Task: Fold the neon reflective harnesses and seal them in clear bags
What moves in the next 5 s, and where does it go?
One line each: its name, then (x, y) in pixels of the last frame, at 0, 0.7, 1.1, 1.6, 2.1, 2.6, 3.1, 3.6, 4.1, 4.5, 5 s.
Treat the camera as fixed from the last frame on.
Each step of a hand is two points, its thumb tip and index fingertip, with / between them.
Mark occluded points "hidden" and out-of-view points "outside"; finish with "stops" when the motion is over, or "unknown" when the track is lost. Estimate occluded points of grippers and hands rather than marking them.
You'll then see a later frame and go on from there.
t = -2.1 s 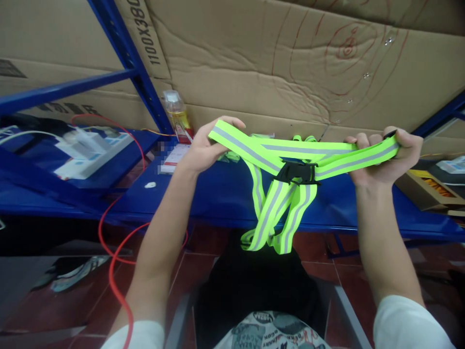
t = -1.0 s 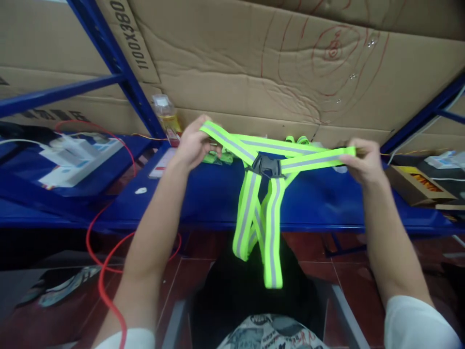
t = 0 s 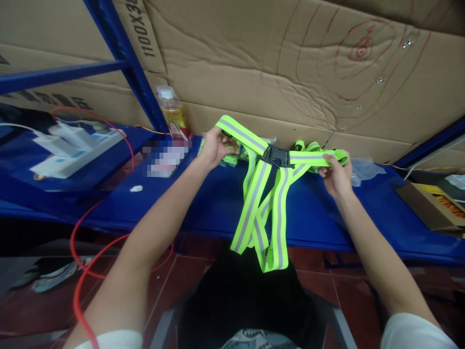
neon reflective harness with black buckle: (273, 170) (279, 180) (278, 176) (282, 180) (282, 181) (286, 179) (276, 187) (270, 188) (265, 183) (268, 201) (266, 203)
left hand: (227, 119)/(224, 137) (232, 135)/(219, 151) (231, 136)/(225, 148) (236, 138)/(232, 143) (245, 140)/(237, 122) (246, 151)/(240, 142) (252, 148)/(250, 142) (252, 136)/(254, 138) (254, 137)/(258, 137) (277, 186)/(275, 180) (266, 196)/(269, 179)
right hand: (323, 155)/(336, 155) (328, 160)/(330, 161) (331, 163)/(332, 161) (335, 161)/(334, 161) (333, 161)/(335, 163) (338, 161)/(339, 163) (322, 160)/(324, 162) (312, 161)/(319, 152) (308, 145)/(307, 159) (275, 185)/(291, 172) (274, 190)/(284, 179)

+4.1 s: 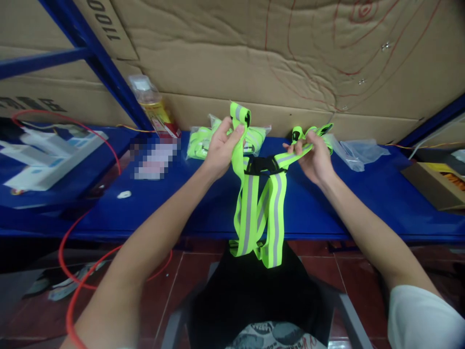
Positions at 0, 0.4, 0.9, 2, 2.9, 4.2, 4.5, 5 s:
neon reflective harness with black buckle: (263, 176) (268, 196) (266, 197) (267, 199) (271, 196) (270, 190) (271, 190) (274, 187)
left hand: (246, 126)/(251, 126) (276, 179)/(273, 173) (265, 189)/(267, 172) (273, 171)/(266, 171) (263, 175)/(258, 174) (258, 174)/(261, 168) (256, 177)/(263, 158) (261, 172)/(261, 163)
right hand: (308, 130)/(307, 146) (274, 178)/(291, 163) (273, 183)/(283, 170) (271, 182)/(270, 174) (279, 178)/(276, 173) (277, 179)/(274, 160) (276, 183)/(275, 165) (278, 181)/(275, 165)

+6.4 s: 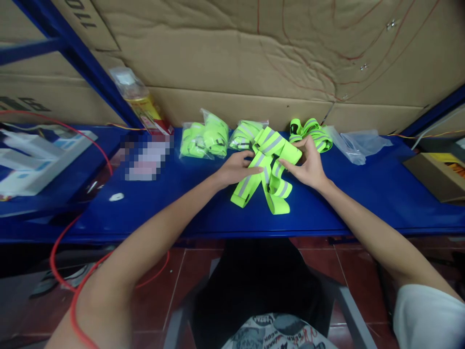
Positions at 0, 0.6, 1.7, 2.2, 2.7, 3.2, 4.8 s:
neon reflective harness with black buckle: (270, 163) (273, 157) (271, 164) (271, 161) (270, 165) (263, 167) (269, 146)
left hand: (265, 170)/(262, 161) (284, 195)/(263, 187) (273, 191)/(260, 172) (264, 183)/(261, 174) (270, 180)/(257, 187) (258, 168)/(257, 154) (262, 142)/(266, 141)
right hand: (279, 162)/(288, 140) (279, 158)/(288, 142) (282, 169)/(280, 164) (277, 168)/(281, 157) (278, 171)/(278, 155) (277, 174)/(270, 164) (261, 167)/(276, 148)

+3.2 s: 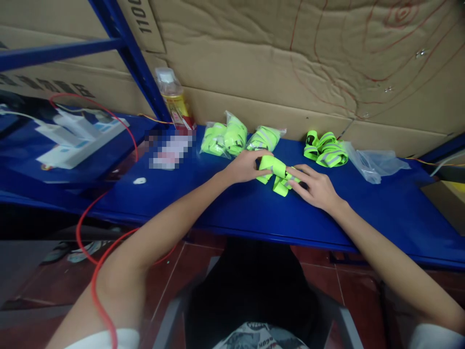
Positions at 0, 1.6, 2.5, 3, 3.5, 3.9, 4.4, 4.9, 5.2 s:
neon reflective harness with black buckle: (277, 173) (286, 153) (272, 159) (265, 162) (274, 175) (275, 175) (276, 178) (271, 182) (265, 184)
clear plastic zip bag: (364, 164) (364, 164) (363, 142) (314, 157) (298, 149) (293, 160) (289, 158) stops
left hand: (271, 173)/(272, 159) (282, 149)/(283, 147) unknown
right hand: (290, 180)/(283, 170) (276, 172)/(292, 155) (364, 154)/(360, 152) (295, 172)/(302, 164) (297, 161)/(292, 163) (290, 164)/(288, 168) (292, 163)/(290, 166) (297, 163)/(294, 163) (293, 169)/(291, 167)

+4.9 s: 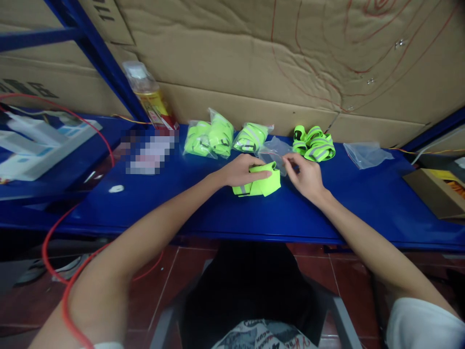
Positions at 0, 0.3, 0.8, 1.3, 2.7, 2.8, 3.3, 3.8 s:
neon reflective harness with black buckle: (260, 181) (253, 183) (258, 182) (259, 170) (271, 164) (272, 164) (280, 162) (276, 152)
clear plastic zip bag: (275, 154) (274, 154) (274, 150) (278, 153) (301, 144) (303, 143) (303, 134) (281, 139)
left hand: (271, 173)/(264, 177) (268, 177)/(251, 182) (269, 176)/(265, 174) (270, 158)/(264, 164) (277, 161)/(263, 157) (278, 160)/(265, 156) (274, 174)/(270, 160) (273, 157)/(269, 155)
right hand: (285, 161)/(282, 160) (282, 167)/(280, 165) (280, 168)/(275, 162) (281, 165)/(276, 159) (274, 167)/(270, 157) (272, 168)/(271, 158) (278, 169)/(282, 153) (280, 164)/(293, 135)

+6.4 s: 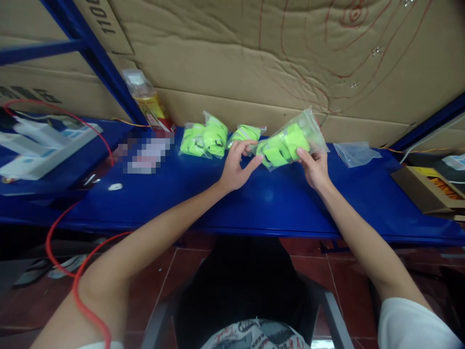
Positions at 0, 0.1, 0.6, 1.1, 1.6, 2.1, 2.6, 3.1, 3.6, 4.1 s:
neon reflective harness with black buckle: (285, 146) (282, 154) (267, 183) (264, 184) (264, 183) (266, 185) (264, 184) (263, 184) (262, 188) (261, 190)
clear plastic zip bag: (292, 142) (289, 148) (267, 177) (263, 179) (264, 180) (265, 181) (263, 181) (262, 180) (262, 184) (261, 186)
left hand: (265, 161)/(259, 144) (255, 149)/(254, 156) (269, 165)/(260, 162) (266, 163)/(259, 164) (255, 150)/(253, 153) (253, 148)/(252, 152) (252, 147)/(250, 153) (252, 148)/(248, 154) (258, 159)/(256, 159) (256, 159)/(254, 161)
right hand: (297, 149)/(296, 138) (294, 151)/(291, 150) (272, 162)/(268, 163) (272, 160)/(271, 159) (273, 161)/(272, 159) (278, 156)/(278, 158) (278, 157)/(279, 160) (279, 157)/(280, 157) (275, 160)/(277, 160) (274, 160)/(276, 160)

